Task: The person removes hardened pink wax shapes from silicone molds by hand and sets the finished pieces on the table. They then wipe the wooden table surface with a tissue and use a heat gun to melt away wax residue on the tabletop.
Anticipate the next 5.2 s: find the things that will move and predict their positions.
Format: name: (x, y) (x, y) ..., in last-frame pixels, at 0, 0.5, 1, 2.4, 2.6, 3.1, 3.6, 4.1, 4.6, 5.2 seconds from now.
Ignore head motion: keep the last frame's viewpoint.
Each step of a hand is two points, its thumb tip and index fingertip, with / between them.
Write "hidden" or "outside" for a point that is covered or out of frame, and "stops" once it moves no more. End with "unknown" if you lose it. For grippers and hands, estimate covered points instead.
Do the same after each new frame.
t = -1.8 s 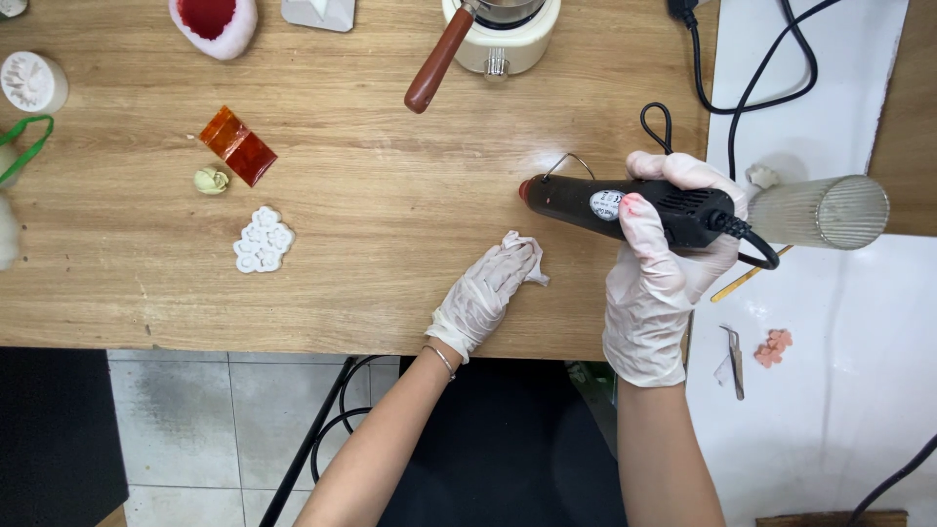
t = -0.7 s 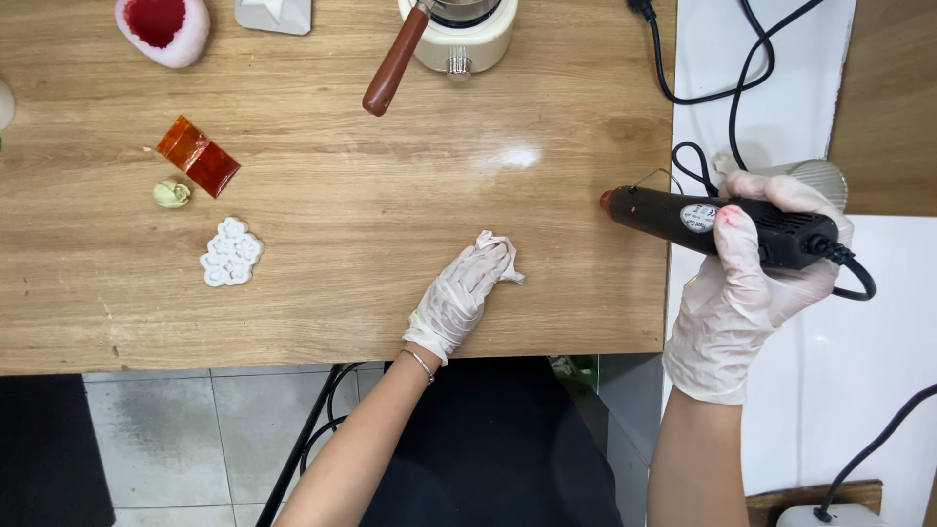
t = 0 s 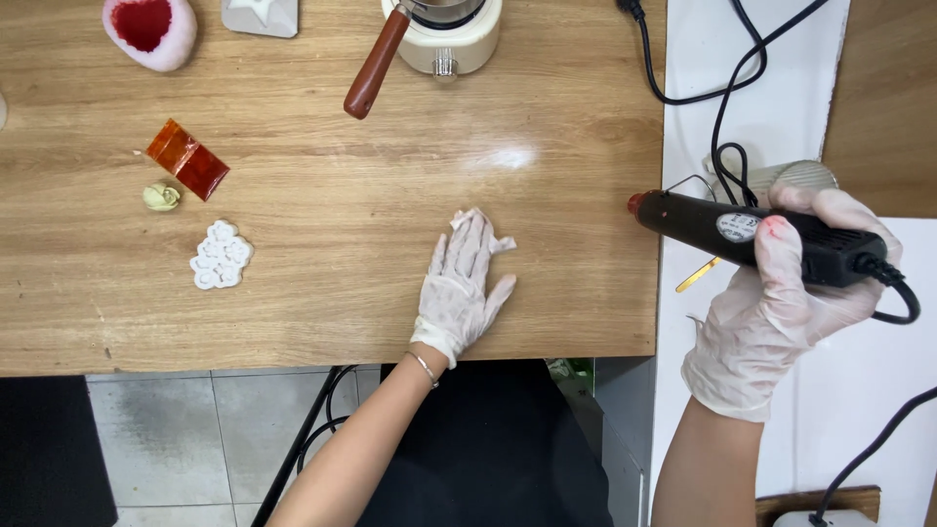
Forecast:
black heat gun: (753, 234) (877, 268) (852, 273) (573, 272) (590, 282) (662, 293) (728, 299) (648, 301) (598, 274) (746, 335)
crumpled white tissue: (479, 233) (642, 238) (645, 219) (475, 287) (476, 286) (477, 289) (477, 293) (478, 290) (477, 285) (580, 226)
left hand: (512, 274)/(485, 217) (656, 280)/(646, 217) (643, 258)/(647, 202) (477, 318)/(484, 279) (479, 317)/(485, 280) (480, 318)/(485, 287) (481, 318)/(486, 286) (480, 316)/(485, 287) (480, 314)/(483, 285) (595, 278)/(584, 219)
right hand: (758, 227)/(818, 221) outside (903, 284)/outside (570, 270)/(622, 242) (576, 278)/(634, 252) (657, 284)/(718, 272) (727, 287)/(789, 290) (635, 292)/(693, 279) (583, 268)/(636, 248) (767, 335)/(825, 328)

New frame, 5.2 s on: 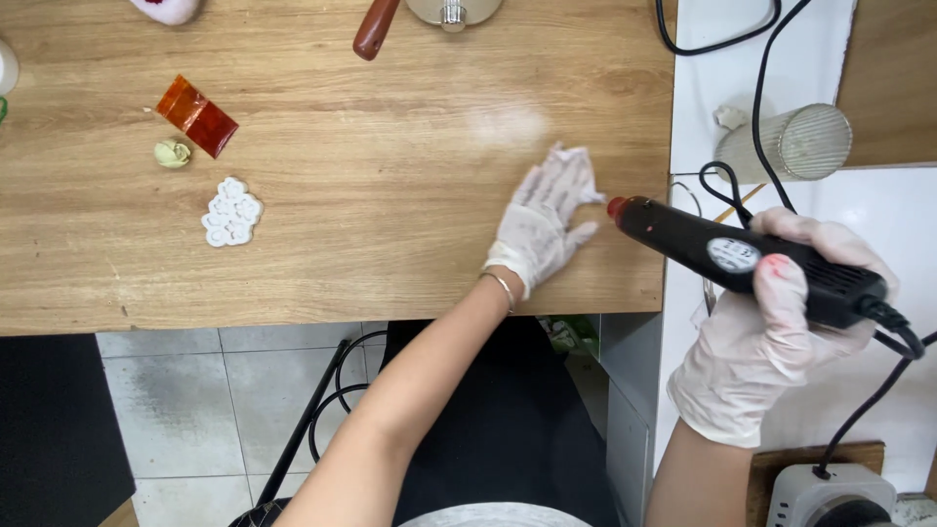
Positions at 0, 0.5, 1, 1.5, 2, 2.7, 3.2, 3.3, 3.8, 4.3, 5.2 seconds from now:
black heat gun: (744, 259) (823, 266) (856, 251) (788, 242) (584, 238) (543, 154) (548, 220) (548, 231) (574, 253) (666, 255) (759, 273)
crumpled white tissue: (577, 174) (580, 134) (529, 152) (466, 213) (405, 229) (403, 226) (407, 227) (406, 228) (407, 227) (409, 227) (508, 199)
left hand: (592, 228)/(581, 167) (613, 183)/(588, 120) (573, 202)/(560, 143) (489, 257)/(474, 205) (422, 266)/(408, 222) (419, 260)/(405, 220) (422, 262)/(409, 221) (423, 262)/(409, 220) (424, 261)/(410, 218) (427, 260)/(414, 218) (538, 242)/(516, 176)
right hand: (765, 257)/(826, 246) (853, 283)/(927, 277) (885, 274)/outside (810, 249)/(871, 234) (584, 240)/(635, 218) (549, 147)/(591, 129) (556, 217)/(595, 200) (556, 228)/(594, 212) (579, 254)/(624, 238) (674, 253)/(733, 243) (782, 286)/(830, 283)

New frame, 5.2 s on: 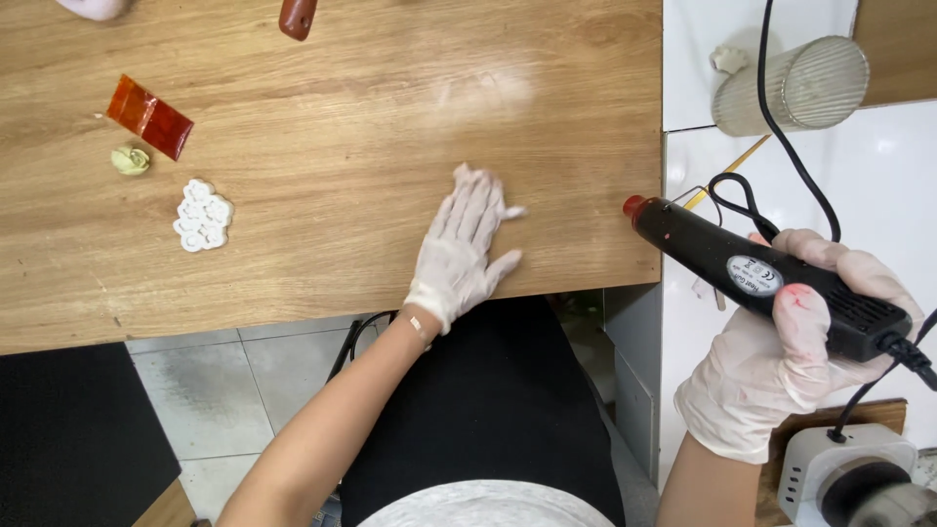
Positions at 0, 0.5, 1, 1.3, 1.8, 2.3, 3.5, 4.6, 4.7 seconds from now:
black heat gun: (761, 275) (812, 281) (789, 288) (793, 294) (775, 299) (689, 289) (499, 289) (522, 300) (511, 306)
crumpled white tissue: (485, 193) (574, 231) (618, 184) (507, 169) (591, 267) (447, 287) (408, 264) stops
left hand: (521, 237)/(491, 167) (582, 288)/(583, 216) (625, 250)/(607, 172) (557, 225)/(527, 157) (574, 309)/(595, 257) (426, 313)/(455, 284) (388, 283)/(409, 248) (380, 285)/(413, 258) (383, 284)/(415, 258)
right hand: (789, 294)/(850, 283) (819, 307)/(891, 293) (800, 310)/(880, 297) (806, 313)/(878, 304) (781, 304)/(850, 301) (700, 293)/(761, 282) (493, 299)/(545, 283) (518, 313)/(570, 299) (506, 323)/(555, 307)

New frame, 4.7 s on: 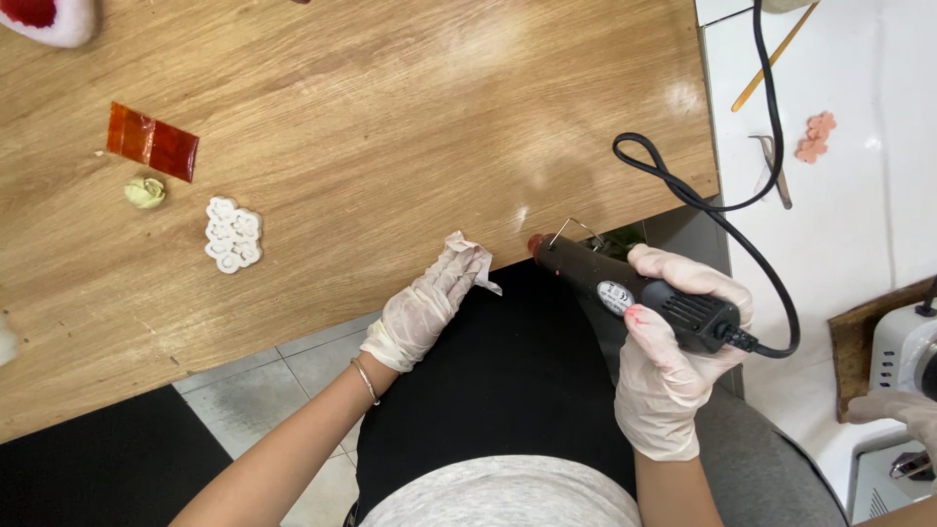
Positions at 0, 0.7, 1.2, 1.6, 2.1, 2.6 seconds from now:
black heat gun: (630, 293) (731, 282) (836, 257) (883, 258) outside (717, 167)
crumpled white tissue: (471, 262) (517, 246) (646, 177) (577, 212) (680, 197) (457, 202)
left hand: (450, 289)/(478, 255) (509, 283)/(523, 240) (652, 239)/(649, 168) (593, 273)/(594, 200) (680, 257)/(696, 179) (507, 238)/(451, 186)
right hand: (628, 312)/(681, 285) (737, 296)/(808, 276) (856, 276)/(927, 266) outside outside (745, 169)/(802, 115)

